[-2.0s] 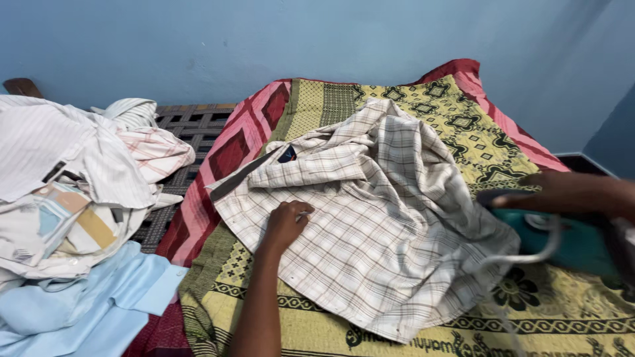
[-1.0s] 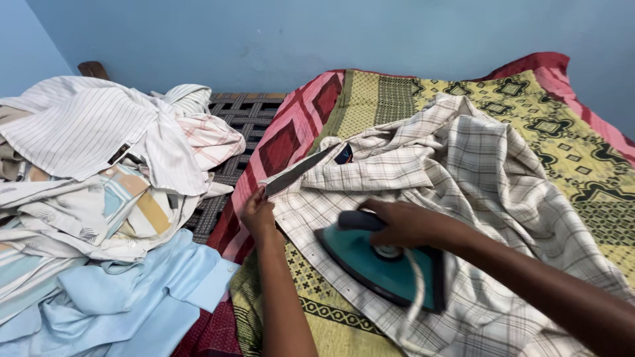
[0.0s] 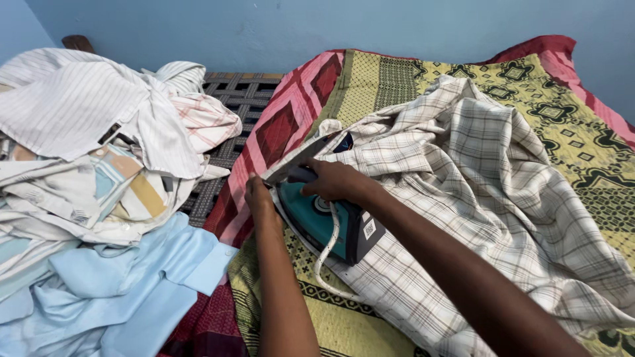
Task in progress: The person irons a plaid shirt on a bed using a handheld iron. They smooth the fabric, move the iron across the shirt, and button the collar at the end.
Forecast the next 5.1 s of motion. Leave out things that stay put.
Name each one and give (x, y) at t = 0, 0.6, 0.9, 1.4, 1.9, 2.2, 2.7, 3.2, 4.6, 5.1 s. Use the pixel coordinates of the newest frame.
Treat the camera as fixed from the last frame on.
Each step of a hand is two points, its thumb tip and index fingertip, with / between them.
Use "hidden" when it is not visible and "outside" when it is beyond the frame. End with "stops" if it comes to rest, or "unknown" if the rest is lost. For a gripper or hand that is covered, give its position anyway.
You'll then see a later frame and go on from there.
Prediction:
white plaid shirt: (451, 208) (451, 202) (451, 214) (452, 201) (431, 170) (436, 156) (446, 192) (448, 199) (452, 169) (452, 169)
teal corded iron: (327, 218) (348, 197) (383, 210) (383, 192) (461, 224) (445, 215) (364, 216) (347, 231) (456, 233) (425, 216)
left hand: (253, 175)/(261, 175) (279, 177)/(267, 173) (270, 175)/(258, 172) (291, 179)/(255, 162) (281, 182)/(256, 172) (283, 179)/(257, 174) (272, 175)/(264, 175) (258, 173)/(269, 173) (372, 203)/(354, 181) (349, 198)/(343, 186)
right hand: (304, 196)/(304, 165) (326, 178)/(327, 148) (365, 189)/(362, 160) (361, 177)/(358, 146) (439, 206)/(431, 173) (423, 199)/(418, 165) (339, 204)/(332, 171) (319, 217)/(313, 183) (427, 210)/(429, 173) (399, 195)/(399, 165)

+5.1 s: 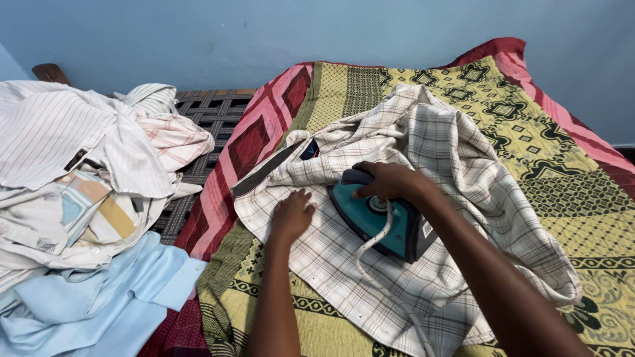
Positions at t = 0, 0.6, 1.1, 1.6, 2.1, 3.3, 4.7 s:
white plaid shirt: (432, 203) (408, 204) (393, 205) (397, 212) (397, 212) (397, 212) (373, 192)
teal corded iron: (381, 215) (336, 213) (299, 227) (478, 226) outside (624, 195) (624, 195)
left hand: (315, 204)/(310, 193) (263, 189)/(265, 188) (236, 187)/(239, 183) (314, 193)/(316, 191) (371, 227)/(367, 207) (381, 257)/(372, 232) (299, 265)/(309, 231)
right hand: (356, 198)/(357, 169) (313, 198)/(316, 169) (271, 212)/(270, 180) (422, 208)/(413, 167) (576, 176)/(548, 145) (513, 227)/(532, 206) (447, 197)/(491, 184)

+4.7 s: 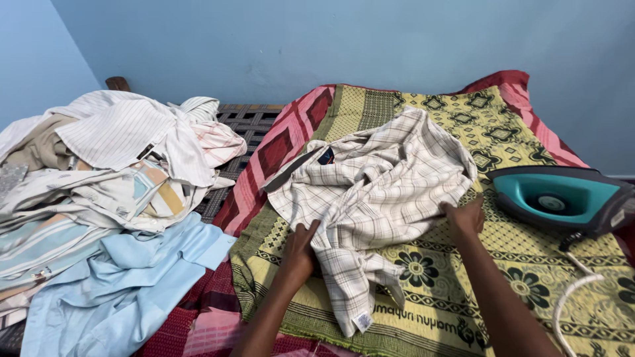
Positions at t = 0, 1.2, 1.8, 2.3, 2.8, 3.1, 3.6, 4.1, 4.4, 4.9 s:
white plaid shirt: (372, 193) (349, 194) (337, 193) (389, 196) (347, 214) (340, 218) (343, 226) (349, 213) (371, 219) (366, 220)
left hand: (307, 248)/(317, 220) (378, 255)/(381, 230) (314, 163)/(320, 160) (381, 260)/(384, 248) (407, 208)/(407, 190) (381, 223)/(379, 206) (272, 248)/(246, 254) (256, 129)/(250, 134) (378, 119)/(373, 124) (348, 192)/(332, 187)
right hand: (441, 206)/(481, 197) (440, 183)/(445, 189) (407, 201)/(409, 206) (485, 76)/(501, 62) (378, 169)/(374, 151) (366, 201)/(374, 195) (357, 169)/(368, 171) (440, 127)/(441, 141) (420, 126)/(431, 133) (387, 177)/(388, 189)

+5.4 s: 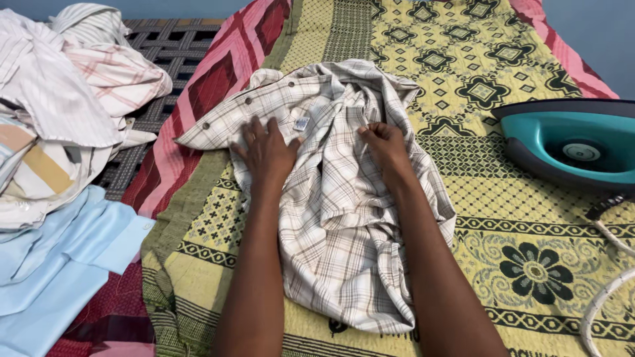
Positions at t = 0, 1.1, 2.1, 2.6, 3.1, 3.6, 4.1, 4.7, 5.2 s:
white plaid shirt: (332, 188) (340, 193) stops
left hand: (296, 140)/(273, 128) (342, 159)/(338, 146) (338, 137)/(342, 127) (340, 131)/(339, 128) (337, 129)/(334, 128) (333, 136)/(334, 135) (341, 139)/(332, 138) (326, 136)/(311, 126) (327, 170)/(332, 154)
right hand: (361, 129)/(361, 137) (344, 134)/(351, 141) (350, 124)/(351, 121) (350, 126)/(353, 126) (349, 128)/(344, 137) (345, 138)/(345, 144) (342, 144)/(346, 141) (331, 145)/(337, 140) (365, 136)/(354, 141)

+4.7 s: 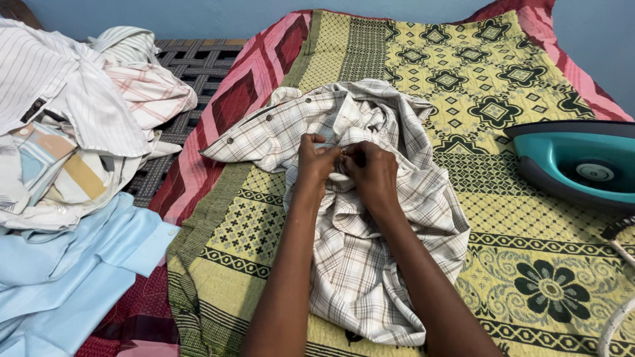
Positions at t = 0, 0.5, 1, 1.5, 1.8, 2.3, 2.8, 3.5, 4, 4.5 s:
left hand: (338, 150)/(324, 139) (340, 182)/(345, 167) (327, 134)/(328, 134) (360, 144)/(355, 142) (363, 141)/(362, 136) (367, 140)/(367, 139) (362, 140)/(362, 140) (355, 141)/(356, 138) (365, 146)/(363, 147) (348, 148)/(344, 147)
right hand: (344, 158)/(350, 153) (376, 150)/(365, 155) (387, 133)/(388, 137) (385, 143)/(390, 136) (372, 143)/(386, 147) (373, 144)/(376, 146) (373, 143)/(374, 149) (375, 141)/(367, 147) (369, 151)/(367, 153) (356, 154)/(357, 149)

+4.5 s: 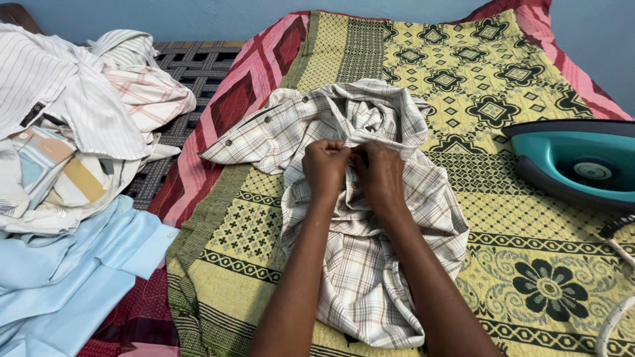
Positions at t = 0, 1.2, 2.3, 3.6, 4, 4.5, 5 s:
left hand: (347, 150)/(343, 149) (345, 151)/(343, 152) (370, 137)/(368, 131) (355, 141)/(357, 136) (358, 139)/(359, 137) (353, 140)/(358, 137) (357, 144)/(354, 143)
right hand: (355, 156)/(356, 150) (380, 153)/(396, 173) (377, 143)/(377, 146) (366, 147)/(368, 146) (366, 144)/(369, 146) (368, 145)/(364, 147) (361, 151)/(364, 145)

